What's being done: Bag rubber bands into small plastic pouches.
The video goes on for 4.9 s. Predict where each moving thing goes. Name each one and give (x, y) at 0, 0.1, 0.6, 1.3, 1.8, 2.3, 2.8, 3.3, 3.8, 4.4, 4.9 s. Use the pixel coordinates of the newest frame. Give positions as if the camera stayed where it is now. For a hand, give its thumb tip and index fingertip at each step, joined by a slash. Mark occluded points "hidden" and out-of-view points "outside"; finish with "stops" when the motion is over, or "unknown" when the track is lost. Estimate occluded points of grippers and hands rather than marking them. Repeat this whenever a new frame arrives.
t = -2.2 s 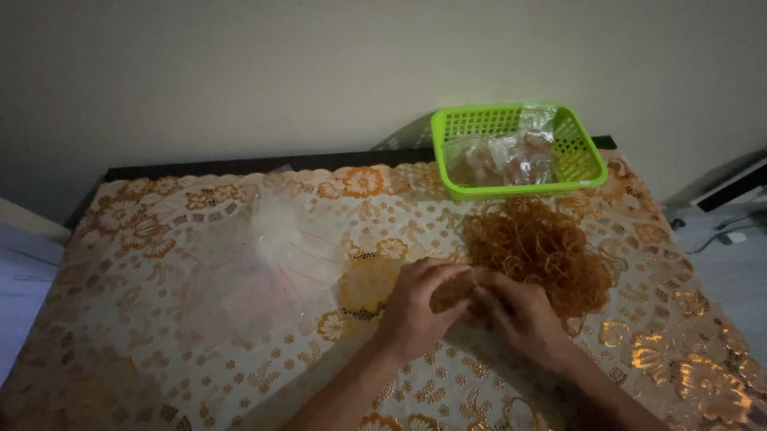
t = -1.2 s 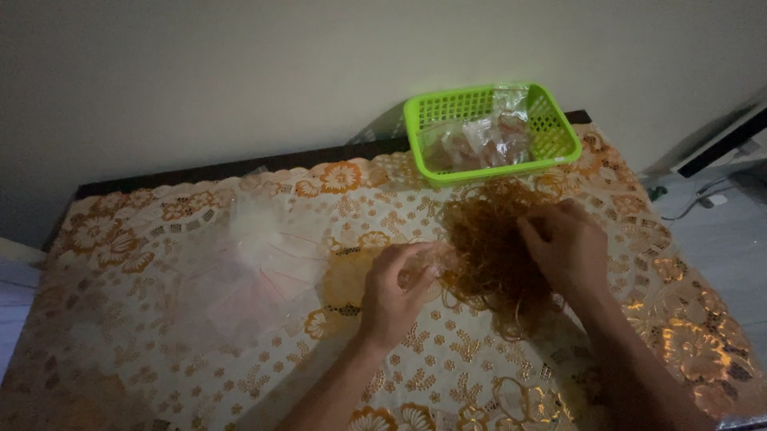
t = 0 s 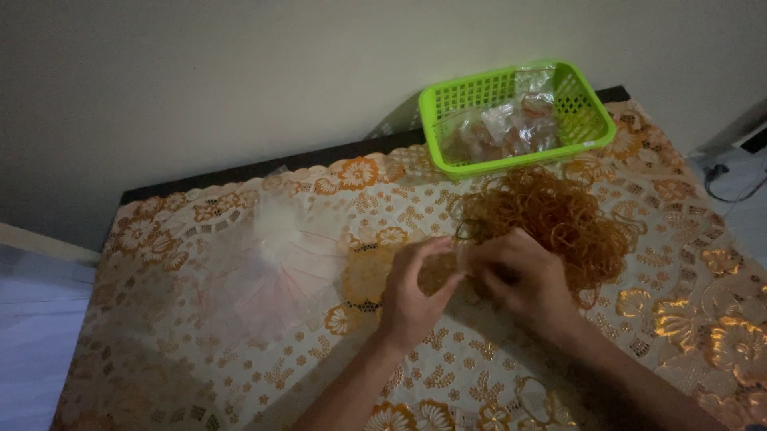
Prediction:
small clear plastic pouch: (441, 266) (441, 266) (434, 266) (439, 265) (441, 264) (441, 268) (449, 262) (454, 252) (453, 258) (438, 253) (432, 253)
left hand: (459, 276)/(449, 238) (458, 275)/(448, 237) (449, 273)/(444, 237) (453, 268)/(450, 240) (455, 270)/(453, 241) (460, 270)/(452, 242) (453, 264)/(458, 237) (455, 261)/(450, 245) (461, 270)/(453, 238) (450, 260)/(436, 231) (448, 259)/(436, 229)
right hand: (480, 266)/(469, 258) (478, 271)/(462, 261) (450, 285)/(446, 271) (460, 280)/(461, 263) (463, 275)/(450, 266) (465, 290)/(461, 277) (479, 252)/(476, 243) (481, 248)/(485, 228) (478, 256)/(484, 242) (474, 258)/(471, 244) (474, 267)/(474, 249)

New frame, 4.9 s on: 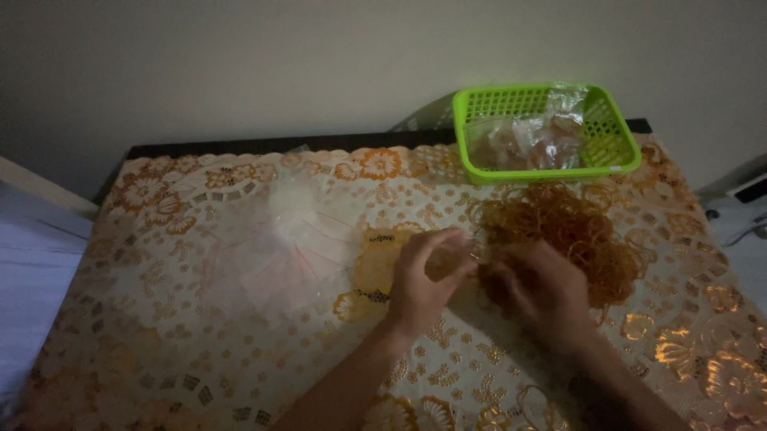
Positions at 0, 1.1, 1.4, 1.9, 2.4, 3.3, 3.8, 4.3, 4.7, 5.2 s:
small clear plastic pouch: (452, 256) (435, 242) (435, 244) (433, 245) (438, 246) (456, 229) (461, 236) (454, 245) (454, 248) (449, 244)
left hand: (468, 264)/(460, 232) (461, 244)/(442, 218) (458, 244)/(442, 220) (454, 240)/(444, 219) (458, 249)/(445, 218) (452, 231)/(444, 231) (464, 239)/(455, 232) (449, 227)/(447, 225) (442, 231)/(446, 235) (434, 233)/(439, 229)
right hand: (494, 275)/(496, 257) (501, 216)/(502, 214) (476, 224)/(470, 218) (456, 235)/(452, 241) (460, 242)/(447, 234) (483, 206)/(483, 194) (480, 213)/(478, 217) (466, 229)/(462, 227) (464, 227)/(459, 228) (446, 238)/(450, 237)

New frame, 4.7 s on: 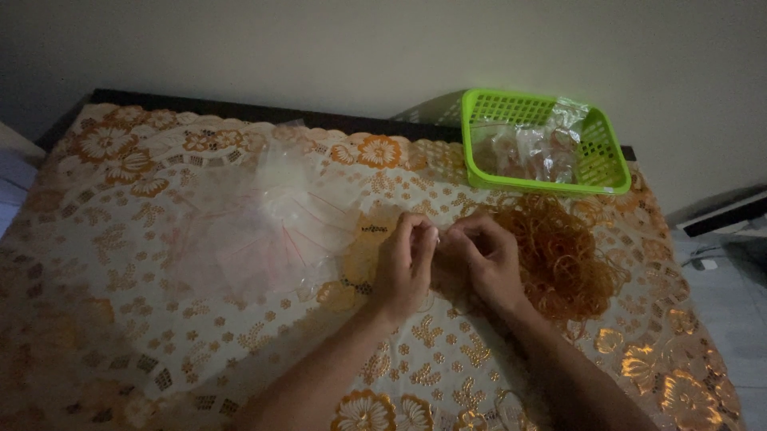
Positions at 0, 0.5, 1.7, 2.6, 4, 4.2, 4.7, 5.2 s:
small clear plastic pouch: (441, 247) (436, 242) (439, 248) (570, 174) (562, 146) stops
small clear plastic pouch: hidden hidden hidden hidden hidden (317, 188) (401, 181) (491, 210)
left hand: (434, 228)/(437, 233) (425, 230)/(430, 226) (429, 225)/(434, 228) (425, 220)/(430, 216) (318, 220)/(325, 220) (306, 213)/(315, 227) (401, 198)/(399, 187) (500, 225)/(500, 214)
right hand: (454, 227)/(448, 228) (435, 236)/(439, 235) (453, 233)/(434, 241) (575, 161)/(575, 169) (548, 228)/(557, 228) (548, 230)/(555, 222) (548, 223)/(554, 213) (503, 210)/(502, 205)

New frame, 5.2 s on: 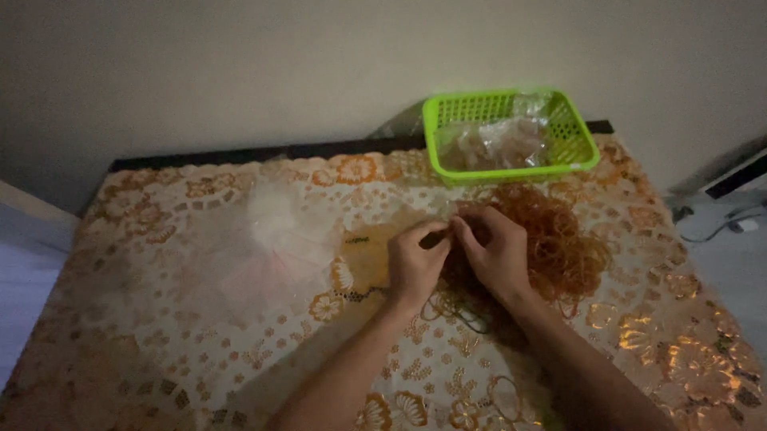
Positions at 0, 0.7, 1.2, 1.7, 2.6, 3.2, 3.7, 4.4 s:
small clear plastic pouch: (446, 218) (453, 215) (451, 221) (462, 227) (462, 231) (458, 231) (447, 227) (453, 230)
left hand: (455, 231)/(455, 220) (453, 224)/(455, 222) (449, 239)/(449, 225) (475, 239)/(478, 213) (477, 244)/(471, 213) (476, 241)/(476, 220) (467, 231)/(462, 210) (467, 232)/(465, 213)
right hand: (456, 216)/(456, 211) (467, 222)/(467, 216) (470, 228)/(470, 222) (491, 222)/(486, 218) (510, 223)/(524, 218) (488, 243)/(488, 244) (504, 255)/(504, 243) (520, 227)/(518, 215)

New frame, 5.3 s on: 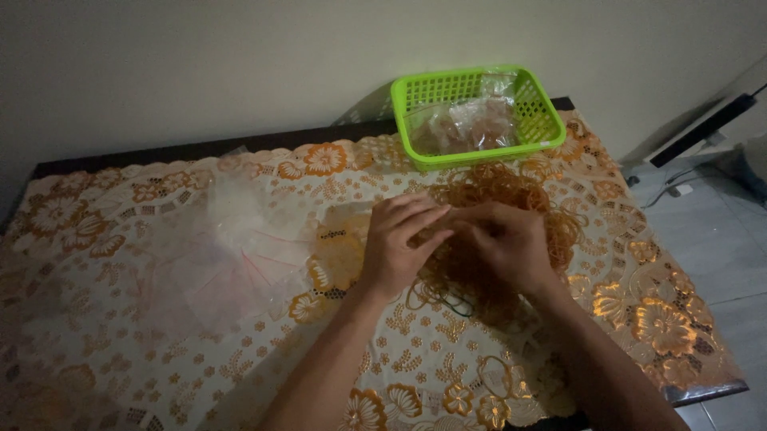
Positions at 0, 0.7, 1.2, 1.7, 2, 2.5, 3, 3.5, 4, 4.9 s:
small bunch of orange rubber bands: hidden hidden (536, 219) (548, 203) (549, 201) (539, 199) (470, 221) (464, 222) (450, 227) hidden
left hand: (449, 228)/(450, 204) (435, 222)/(440, 201) (439, 219)/(433, 201) (436, 215)/(432, 198) (436, 213)/(430, 196) (440, 218)/(433, 200) (453, 231)/(447, 204) (451, 229)/(447, 206) (448, 234)/(451, 209) (435, 234)/(448, 206)
right hand: (460, 217)/(452, 210) (485, 210)/(481, 207) (540, 223)/(532, 218) (555, 198)/(552, 202) (555, 189)/(553, 189) (547, 187)/(547, 187) (490, 211)/(485, 204) (473, 217)/(473, 206) (460, 226)/(451, 221) (462, 236)/(451, 228)

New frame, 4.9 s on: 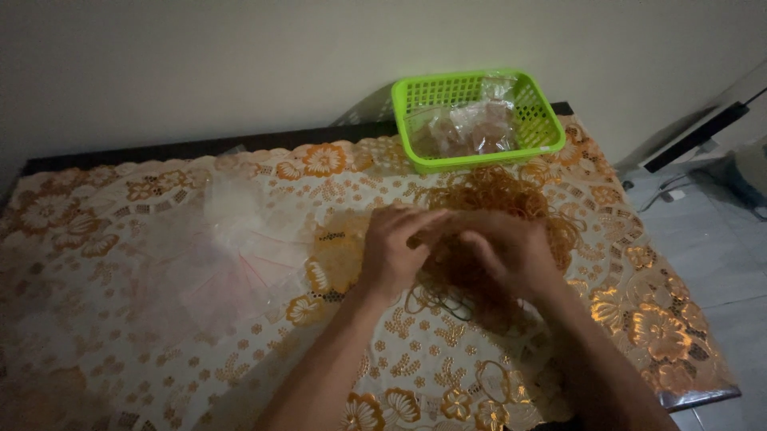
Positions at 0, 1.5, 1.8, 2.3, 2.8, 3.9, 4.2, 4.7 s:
small clear plastic pouch: (429, 231) (438, 219) (439, 221) (440, 221) (436, 226) (451, 213) (457, 218) (455, 230)
left hand: (432, 233)/(446, 205) (446, 225)/(445, 198) (442, 225)/(447, 198) (441, 229)/(448, 200) (443, 230)/(450, 202) (452, 218)/(441, 217) (449, 227)/(448, 211) (446, 217)/(455, 216)
right hand: (459, 236)/(449, 228) (469, 220)/(472, 207) (478, 207)/(475, 202) (477, 207)/(476, 207) (460, 221)/(450, 222) (473, 223)/(465, 210) (460, 236)/(461, 222) (466, 235)/(449, 219)

